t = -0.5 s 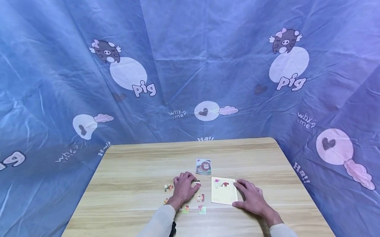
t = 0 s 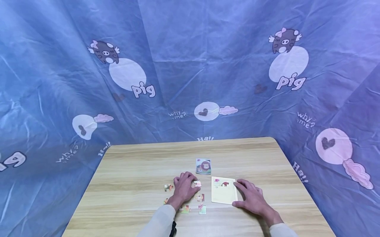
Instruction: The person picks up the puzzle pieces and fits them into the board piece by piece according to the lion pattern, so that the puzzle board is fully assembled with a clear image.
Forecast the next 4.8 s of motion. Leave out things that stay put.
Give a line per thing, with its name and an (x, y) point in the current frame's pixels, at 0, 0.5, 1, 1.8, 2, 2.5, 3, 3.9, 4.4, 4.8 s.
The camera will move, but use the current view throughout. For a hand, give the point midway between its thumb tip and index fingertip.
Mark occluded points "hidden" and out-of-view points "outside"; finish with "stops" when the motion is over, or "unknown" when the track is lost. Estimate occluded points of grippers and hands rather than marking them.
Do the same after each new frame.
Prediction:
dark green and brown corner puzzle piece: (198, 184) (199, 183) (201, 182) (213, 186) (215, 185) (221, 186) (225, 187) (228, 186) stops
left hand: (202, 186) (203, 185) (204, 182) (216, 185) (218, 185) (223, 185) (227, 186) (231, 186) stops

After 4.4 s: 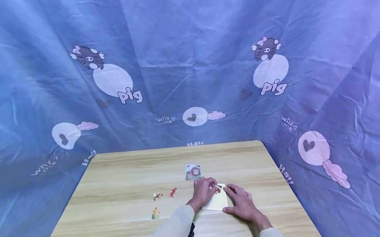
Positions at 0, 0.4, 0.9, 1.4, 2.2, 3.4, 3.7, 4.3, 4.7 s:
left hand: (221, 188) (221, 188) (222, 187) (223, 189) (223, 191) (224, 191) (224, 191) (217, 189) (213, 190)

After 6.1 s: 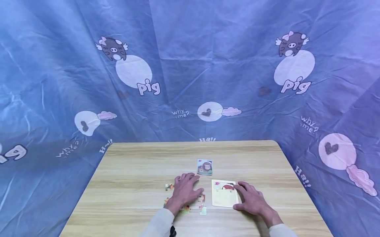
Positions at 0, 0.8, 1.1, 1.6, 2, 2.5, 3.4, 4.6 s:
green and orange puzzle piece: (169, 187) (169, 187) (169, 187) (169, 187) (169, 187) (169, 187) (169, 185) (178, 184)
left hand: (205, 184) (190, 183) (184, 184) (177, 185) (172, 186) (171, 187) (171, 187) (177, 185)

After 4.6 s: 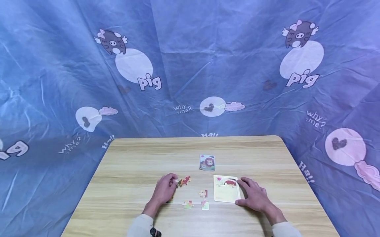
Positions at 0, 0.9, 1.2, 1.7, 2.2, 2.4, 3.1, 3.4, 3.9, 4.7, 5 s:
green and orange puzzle piece: (180, 182) (194, 185) (200, 184) (208, 186) (214, 187) (216, 187) (220, 188) stops
left hand: (180, 183) (194, 185) (200, 184) (207, 185) (214, 187) (215, 187) (220, 188) stops

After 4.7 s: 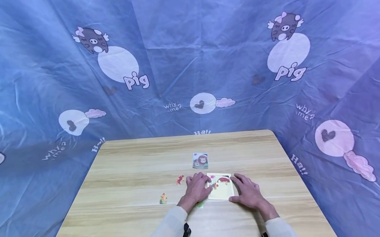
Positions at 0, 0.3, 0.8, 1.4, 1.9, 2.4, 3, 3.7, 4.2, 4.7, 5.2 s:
left hand: (215, 187) (214, 187) (217, 187) (216, 188) (216, 187) (214, 187) (216, 186) (211, 184) (203, 183) (197, 182) (189, 181)

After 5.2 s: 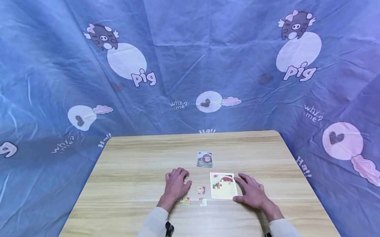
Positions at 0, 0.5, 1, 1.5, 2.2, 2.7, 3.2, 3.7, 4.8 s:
red-brown lion mane puzzle piece: (186, 178) (186, 178) (183, 177) (183, 176) (183, 176) (185, 176) (188, 175) (191, 174) (204, 176)
left hand: (193, 180) (190, 178) (186, 180) (185, 180) (185, 181) (186, 179) (188, 178) (193, 174) (207, 178)

